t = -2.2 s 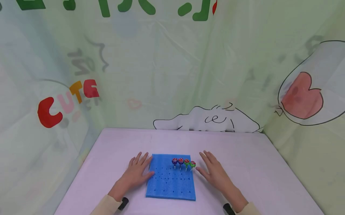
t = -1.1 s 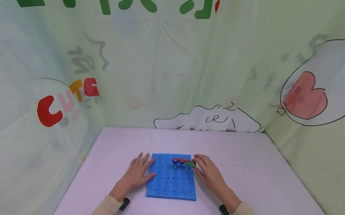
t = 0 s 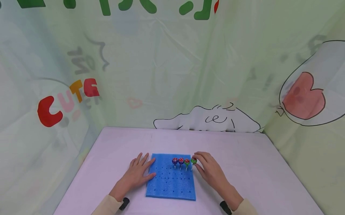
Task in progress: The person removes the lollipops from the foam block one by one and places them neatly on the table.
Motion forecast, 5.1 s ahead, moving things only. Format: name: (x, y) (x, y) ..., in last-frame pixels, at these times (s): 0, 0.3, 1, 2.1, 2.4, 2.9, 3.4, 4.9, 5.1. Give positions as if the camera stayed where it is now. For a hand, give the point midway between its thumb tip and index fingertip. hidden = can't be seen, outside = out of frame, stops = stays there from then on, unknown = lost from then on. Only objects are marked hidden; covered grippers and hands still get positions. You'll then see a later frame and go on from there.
green lollipop: (194, 161) (194, 160) (196, 160) (204, 167) (205, 168) (205, 168) (205, 168) hidden hidden
right hand: (201, 161) (202, 160) (203, 160) (212, 167) (213, 168) (213, 168) (213, 168) (195, 161) (195, 162)

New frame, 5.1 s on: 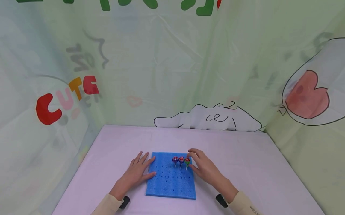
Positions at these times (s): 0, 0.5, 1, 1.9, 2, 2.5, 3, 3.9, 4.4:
green lollipop: (187, 161) (187, 161) (188, 161) (188, 158) (188, 158) (189, 159) (188, 165) (190, 167) (193, 168)
right hand: (195, 162) (195, 162) (195, 161) (195, 159) (196, 159) (196, 159) (196, 165) (197, 167) (201, 168)

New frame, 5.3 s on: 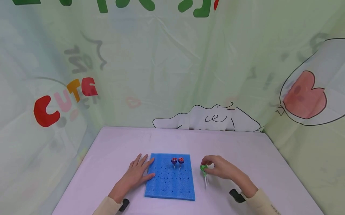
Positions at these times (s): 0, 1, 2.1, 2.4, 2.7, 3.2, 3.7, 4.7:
green lollipop: (203, 168) (214, 169) stops
right hand: (210, 169) (221, 169) (219, 168) (220, 167) (219, 166) (214, 162) (201, 156) (190, 161)

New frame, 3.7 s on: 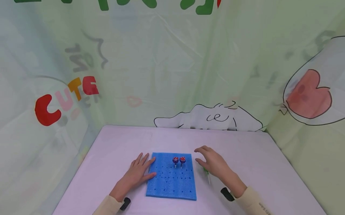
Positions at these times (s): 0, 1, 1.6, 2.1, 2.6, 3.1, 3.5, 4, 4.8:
purple lollipop: (182, 160) (182, 160) (182, 160) (182, 158) (183, 158) (182, 166) (183, 167) (189, 168) (199, 167)
right hand: (203, 156) (191, 160) (190, 160) (190, 159) (191, 159) (190, 165) (192, 167) (197, 168) (207, 167)

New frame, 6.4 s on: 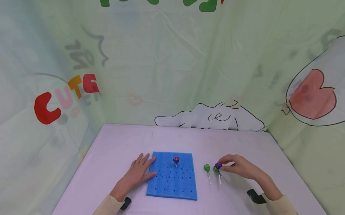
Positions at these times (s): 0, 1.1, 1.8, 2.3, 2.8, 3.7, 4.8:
right hand: (226, 167) (232, 167) (231, 167) (231, 164) (226, 162) (198, 157) (183, 160)

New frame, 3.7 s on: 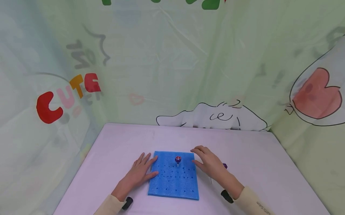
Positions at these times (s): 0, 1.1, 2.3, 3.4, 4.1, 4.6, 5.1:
purple lollipop: (178, 159) (177, 159) (177, 161) (193, 163) (207, 163) (215, 162) (226, 162)
right hand: (200, 157) (185, 160) (184, 162) (200, 163) (214, 163) (222, 162) (233, 162)

